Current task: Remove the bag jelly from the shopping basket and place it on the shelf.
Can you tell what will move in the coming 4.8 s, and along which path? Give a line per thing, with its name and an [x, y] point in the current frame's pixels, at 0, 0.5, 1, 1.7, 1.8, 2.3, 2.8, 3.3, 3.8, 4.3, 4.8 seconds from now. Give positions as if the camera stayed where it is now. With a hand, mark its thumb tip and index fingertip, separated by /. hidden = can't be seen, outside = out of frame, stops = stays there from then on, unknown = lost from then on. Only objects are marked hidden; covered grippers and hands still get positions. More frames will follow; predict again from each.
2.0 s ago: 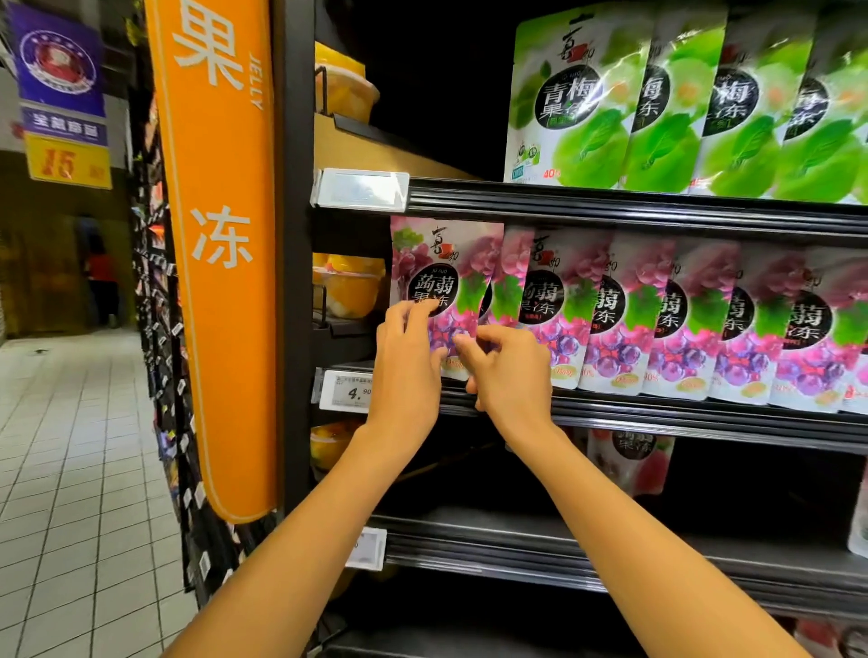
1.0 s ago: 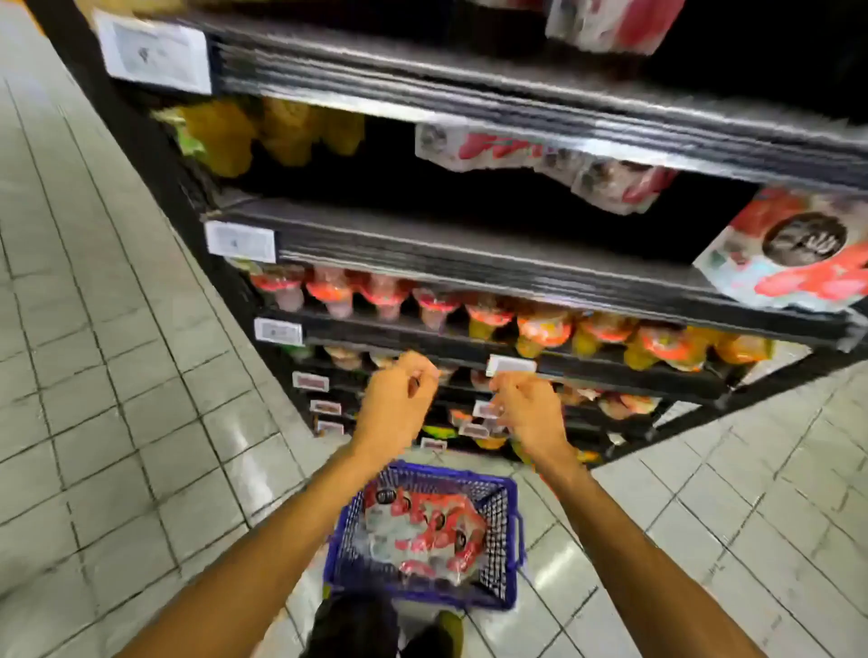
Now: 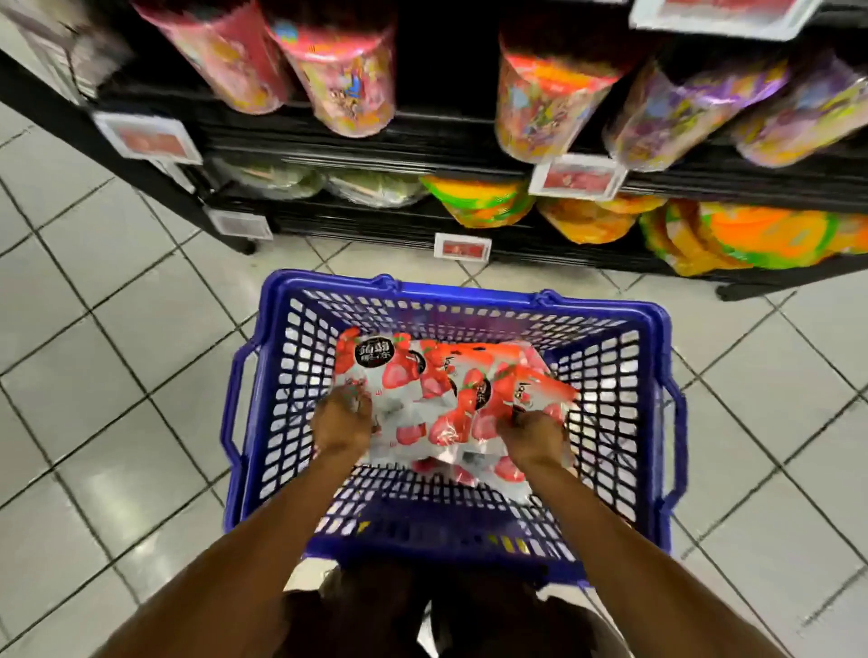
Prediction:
red strawberry jelly pouch: [376, 380] [363, 396] [392, 368] hidden hidden hidden hidden hidden hidden hidden hidden
left hand: [364, 394]/[359, 401] [357, 397]/[336, 401] [378, 543]/[381, 415] unknown
right hand: [498, 411]/[506, 426] [515, 441]/[509, 436] [823, 576]/[813, 522] unknown

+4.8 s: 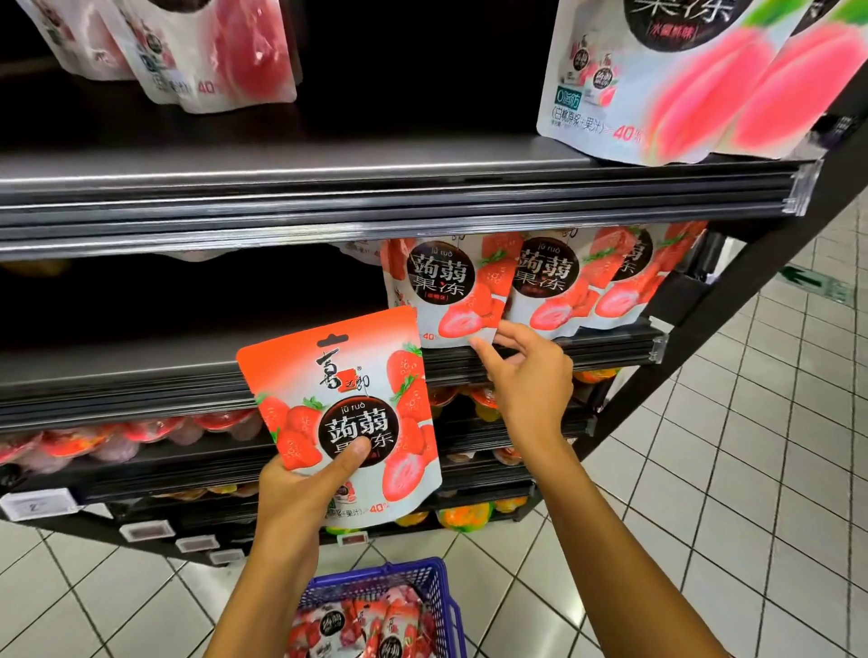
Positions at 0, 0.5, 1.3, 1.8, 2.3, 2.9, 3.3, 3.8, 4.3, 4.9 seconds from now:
red strawberry jelly pouch: [448, 285] [460, 284] [466, 289] stops
red strawberry jelly pouch: [349, 421] [372, 415] [347, 329] [343, 299] [340, 296] [369, 291] [360, 291] stops
red strawberry jelly pouch: hidden hidden hidden hidden hidden [394, 644] [394, 644] [394, 644] [389, 650] [397, 616]
left hand: [362, 451]/[351, 430] [381, 444]/[374, 420] [344, 409]/[331, 370] [374, 393]/[357, 336] [370, 390]/[344, 334] [408, 394]/[376, 335] [344, 498]/[357, 480] outside [335, 644]/[309, 652] [337, 650]/[335, 640]
right hand: [477, 332]/[488, 324] [507, 341]/[507, 328] [378, 373]/[395, 334] [402, 355]/[399, 314] [405, 340]/[412, 321] [429, 345]/[447, 342] [417, 462]/[424, 458] [407, 643]/[406, 637] outside [402, 634]/[405, 629]

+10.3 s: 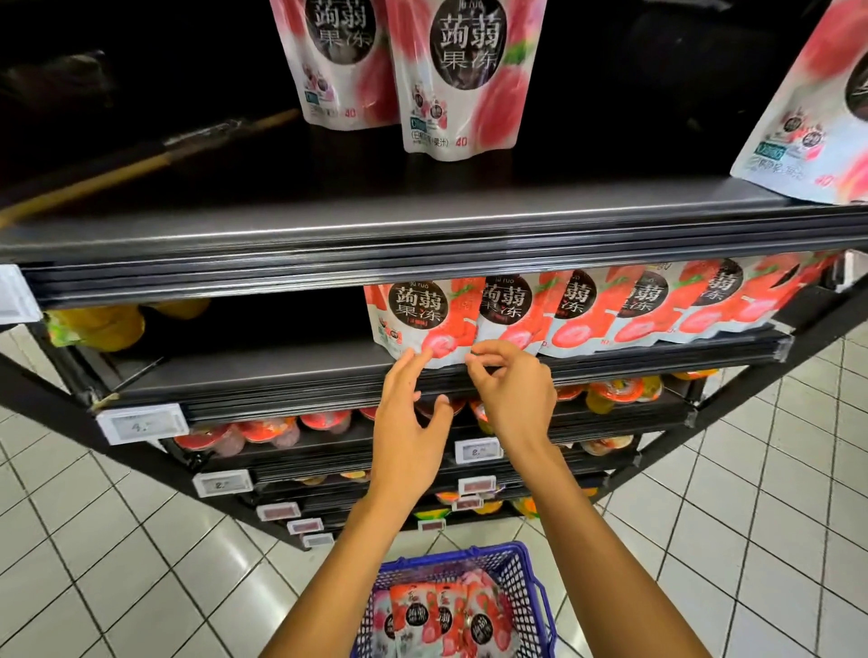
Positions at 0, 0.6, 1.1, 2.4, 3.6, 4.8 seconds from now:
red strawberry jelly pouch: [423, 316] [446, 317] stops
red strawberry jelly pouch: [486, 621] [486, 621] [486, 621] [468, 613] [501, 443] [415, 381]
red strawberry jelly pouch: [416, 619] [416, 619] [416, 619] [430, 617] [384, 472] [302, 452]
left hand: [443, 395]/[434, 345] [449, 404]/[451, 367] [435, 582]/[442, 573] [431, 634]/[425, 616] [395, 506]/[379, 466] [305, 481]/[302, 445]
right hand: [469, 350]/[471, 350] [487, 354]/[486, 358] [487, 559]/[486, 566] [472, 624]/[470, 628] [477, 499]/[500, 482] [400, 435]/[422, 420]

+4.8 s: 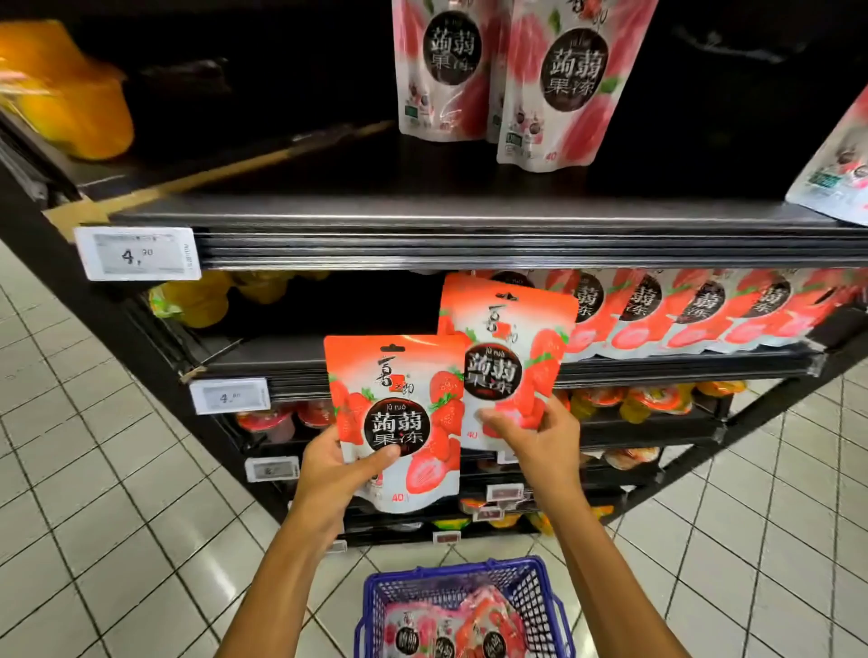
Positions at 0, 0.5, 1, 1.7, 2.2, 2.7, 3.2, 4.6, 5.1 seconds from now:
red strawberry jelly pouch: [499, 364] [437, 302] [439, 312] [443, 310] [453, 311] stops
red strawberry jelly pouch: [396, 422] [380, 396] [374, 391] [374, 391] [388, 379] [375, 341] [368, 321] [378, 315] [378, 315]
left hand: [397, 451]/[385, 421] [380, 426]/[369, 397] [379, 420]/[367, 396] [375, 423]/[367, 398] [390, 406]/[377, 381] [347, 368]/[320, 340] [370, 379]/[355, 335] [385, 421]/[388, 391] [449, 607]/[458, 598]
right hand: [479, 415]/[497, 404] [443, 333]/[460, 330] [470, 354]/[470, 337] [475, 345]/[481, 344] [438, 382]/[440, 366] [392, 361]/[397, 342] [385, 351]/[393, 340] [446, 420]/[450, 414] [530, 588]/[521, 589]

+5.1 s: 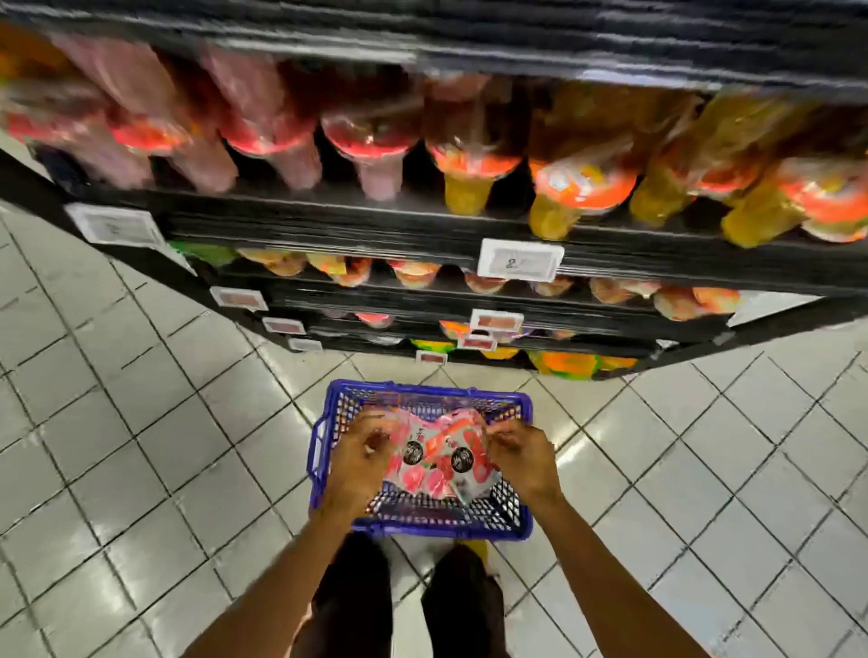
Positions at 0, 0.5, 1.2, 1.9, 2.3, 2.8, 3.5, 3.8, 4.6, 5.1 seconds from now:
red strawberry jelly pouch: [464, 459] [464, 459] [448, 462] [471, 437] [522, 386] [50, 7] hidden hidden outside outside
pink peach jelly pouch: [384, 434] [384, 434] [393, 449] [405, 433] [306, 382] outside outside outside outside outside
left hand: [386, 442]/[397, 436] [387, 459]/[390, 452] [401, 474]/[367, 438] [411, 451]/[389, 431] [351, 415]/[301, 364] outside outside outside outside outside
right hand: [493, 441]/[481, 441] [485, 469]/[481, 465] [445, 487]/[448, 465] [466, 462]/[467, 454] [510, 428]/[506, 414] [226, 304]/[293, 286] outside outside outside outside

